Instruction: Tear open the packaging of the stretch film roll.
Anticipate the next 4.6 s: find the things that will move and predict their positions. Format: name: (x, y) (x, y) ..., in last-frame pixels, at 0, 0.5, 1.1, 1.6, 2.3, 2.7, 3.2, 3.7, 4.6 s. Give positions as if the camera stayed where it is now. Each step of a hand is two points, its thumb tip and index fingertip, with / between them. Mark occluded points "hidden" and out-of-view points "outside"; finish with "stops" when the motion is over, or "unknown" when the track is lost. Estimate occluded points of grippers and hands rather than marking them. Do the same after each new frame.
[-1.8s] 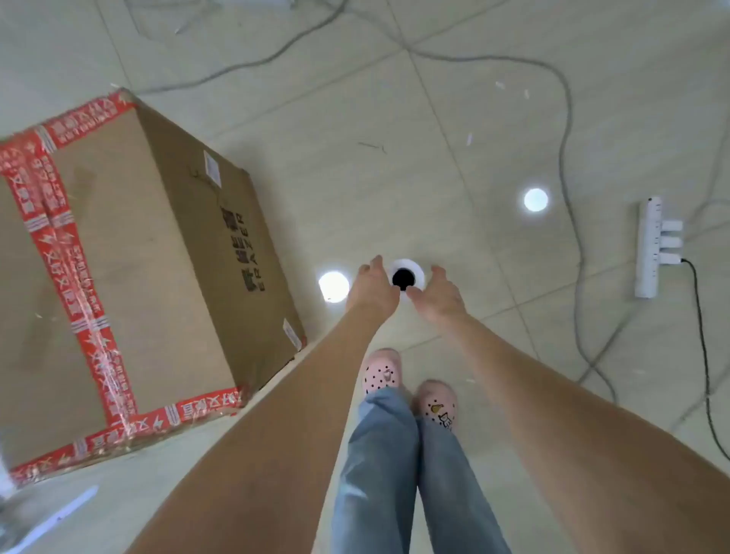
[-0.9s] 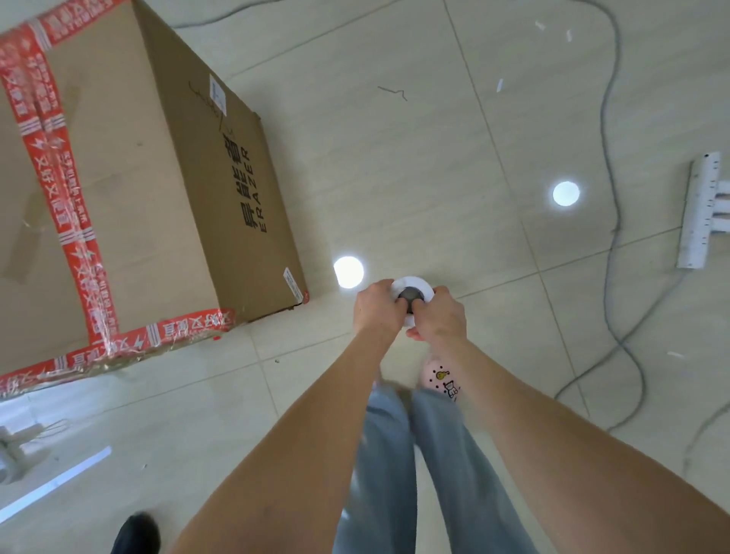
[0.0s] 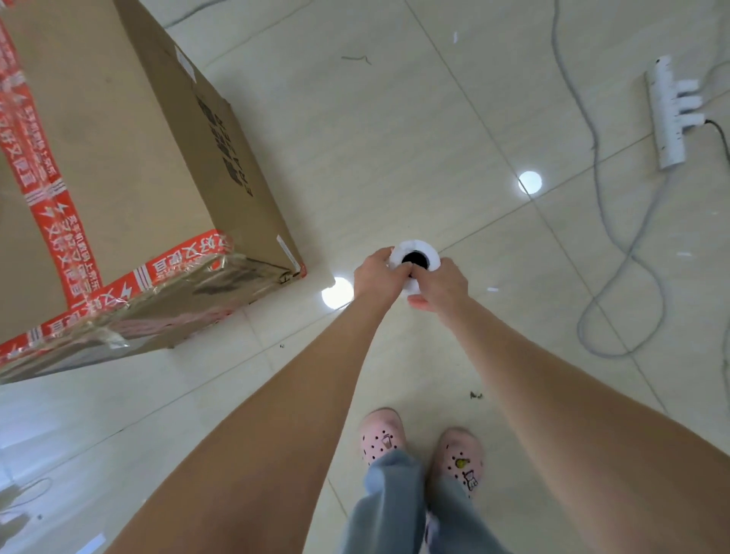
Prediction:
white stretch film roll: (414, 265) (407, 249) (408, 252) (402, 246) (399, 257) (395, 270) (398, 253) (410, 257) (410, 247)
left hand: (406, 264)/(400, 252) (384, 254)/(382, 230) (402, 263)/(398, 233) (412, 255)/(393, 213) (382, 252)/(380, 234) (353, 271)/(359, 274) (315, 241)/(313, 242) (288, 240)/(295, 247) (296, 242)/(296, 242)
right hand: (416, 267)/(421, 269) (427, 265)/(418, 268) (397, 273)/(424, 247) (391, 257)/(422, 239) (396, 268)/(412, 277) (343, 298)/(345, 298) (366, 250)/(391, 212) (373, 252)/(404, 212) (389, 246)/(399, 209)

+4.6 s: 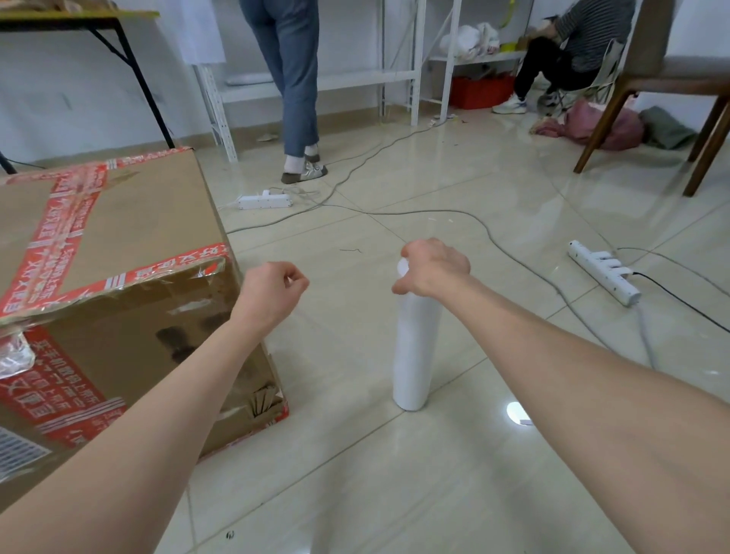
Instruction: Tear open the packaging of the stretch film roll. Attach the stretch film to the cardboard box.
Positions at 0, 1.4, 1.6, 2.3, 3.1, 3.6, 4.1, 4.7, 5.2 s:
white stretch film roll: (417, 335) (412, 333) (414, 329) (415, 318) stops
left hand: (301, 274)/(301, 282) (251, 279)/(251, 291) (236, 294)/(237, 308) (202, 374)/(195, 386) (217, 448)/(205, 454) (163, 397)/(175, 395) (135, 339)/(142, 348) (99, 310)/(98, 307) (195, 343)/(226, 309)
right hand: (399, 287)/(405, 257) (415, 291)/(389, 254) (368, 298)/(360, 245) (247, 356)/(249, 342) (263, 397)/(265, 400) (235, 375)/(251, 384) (238, 306)/(244, 312) (224, 282)/(252, 283) (238, 275)/(263, 266)

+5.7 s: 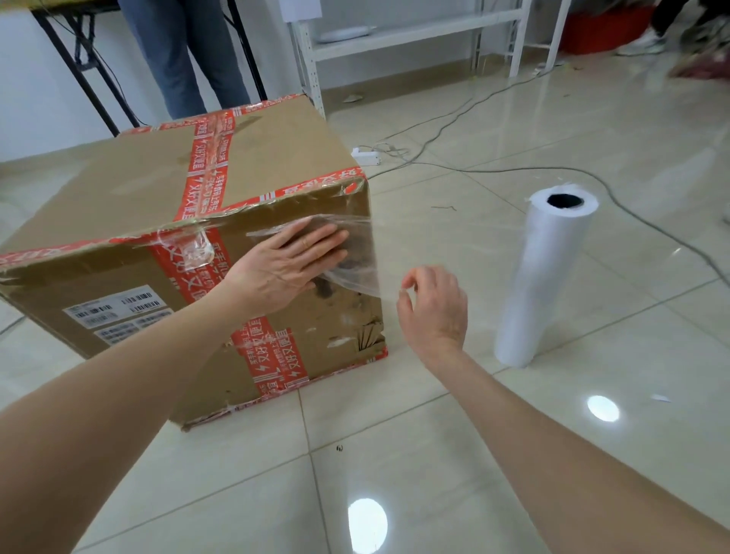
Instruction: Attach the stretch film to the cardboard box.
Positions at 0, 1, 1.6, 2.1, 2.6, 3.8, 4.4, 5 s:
left hand: (315, 272)/(341, 236) (400, 298)/(391, 287) (360, 349)/(358, 363) (373, 347)/(358, 342) (374, 360)/(375, 363) (329, 380)/(324, 387) (316, 269)/(319, 280) (361, 381)/(348, 388)
right hand: (407, 291)/(406, 283) (390, 323)/(397, 339) (391, 334)/(394, 337) (370, 375)/(375, 377) (407, 350)/(407, 355) (354, 366)/(355, 371) (345, 395)/(349, 398) (344, 402)/(347, 404)

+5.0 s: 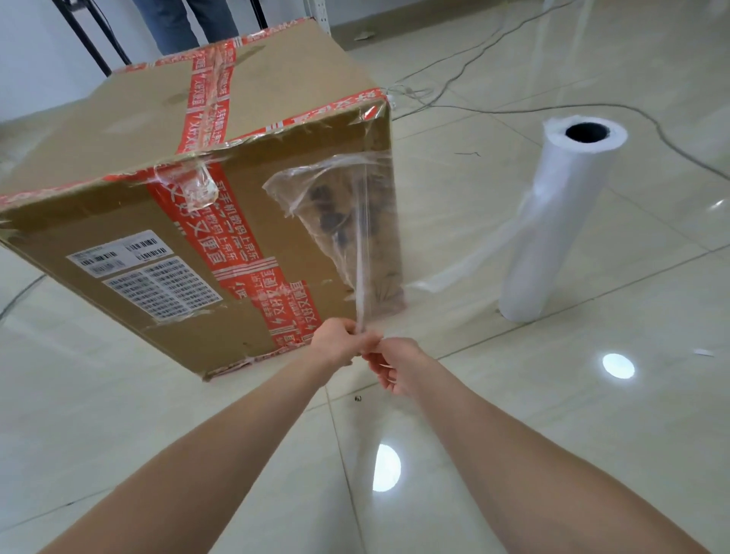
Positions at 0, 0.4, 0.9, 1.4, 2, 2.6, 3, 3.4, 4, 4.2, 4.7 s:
left hand: (381, 333)/(368, 341) (340, 336)/(338, 343) (339, 347)/(335, 345) (293, 189)/(289, 196) (355, 283)/(324, 281) (318, 309)/(319, 313) (302, 296)/(303, 299) (376, 325)/(396, 317) (352, 312)/(388, 296) (349, 313)/(385, 297) (344, 320)/(381, 304)
right hand: (363, 354)/(367, 356) (329, 356)/(334, 359) (350, 329)/(353, 335) (356, 337)/(357, 339) (363, 337)/(364, 343) (361, 345)/(362, 346) (354, 330)/(355, 326) (358, 333)/(357, 329) (392, 329)/(394, 326) (400, 333)/(398, 325) (413, 350)/(408, 329)

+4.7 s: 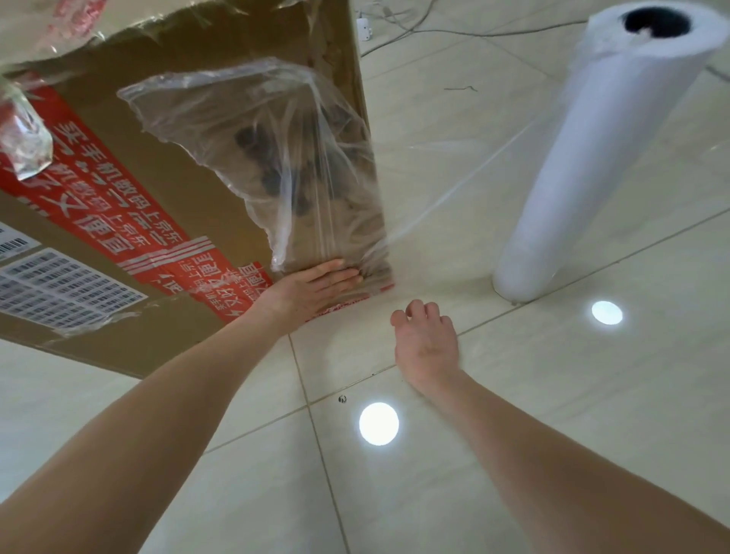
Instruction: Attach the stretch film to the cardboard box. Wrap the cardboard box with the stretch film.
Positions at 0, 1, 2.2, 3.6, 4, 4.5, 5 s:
white stretch film roll: (591, 158) (591, 158) (591, 158) (590, 163) (573, 189) (529, 117) (532, 113)
left hand: (319, 306)/(362, 284) (317, 287)/(365, 267) (319, 150)/(363, 59) (478, 45)/(443, 55) (410, 60)/(419, 95) (404, 1)/(416, 33) (478, 41)/(473, 56)
right hand: (405, 338)/(397, 312) (419, 328)/(408, 303) (417, 285)/(396, 259) outside (630, 13)/(593, 54) outside/(551, 2) outside

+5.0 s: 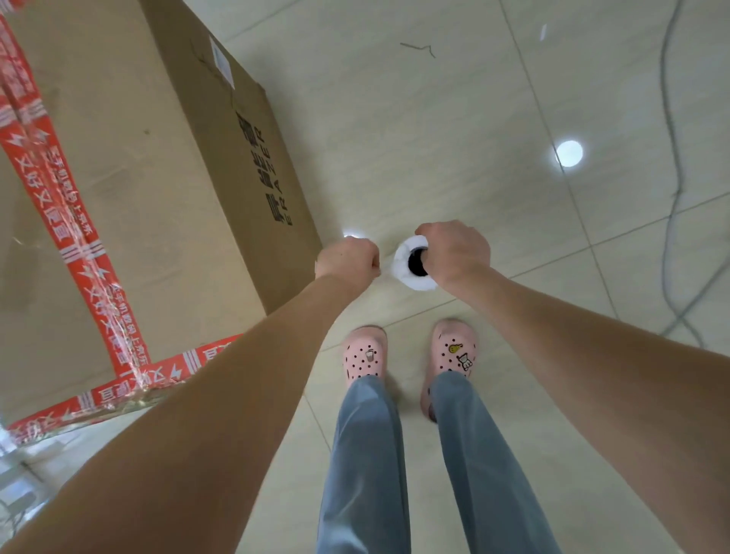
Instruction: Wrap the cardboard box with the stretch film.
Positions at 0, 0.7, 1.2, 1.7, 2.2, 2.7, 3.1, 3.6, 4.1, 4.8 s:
white stretch film roll: (417, 263) (381, 217) (378, 239) (399, 221) (400, 224) (382, 182) (340, 157) (322, 125) (297, 124) (298, 133)
left hand: (373, 264)/(371, 265) (356, 253)/(343, 246) (308, 248)/(314, 251) (326, 220)/(329, 220) (400, 215)/(405, 199) (364, 176)/(362, 178) (325, 156)/(317, 164) (303, 115)/(301, 118) (272, 108)/(271, 113) (268, 154)/(277, 162)
right hand: (436, 248)/(425, 245) (400, 202)/(393, 196) (395, 225)/(391, 215) (417, 207)/(413, 194) (415, 216)/(412, 215) (389, 182)/(399, 175) (349, 154)/(350, 150) (333, 109)/(325, 103) (299, 110)/(307, 117) (319, 223)/(315, 225)

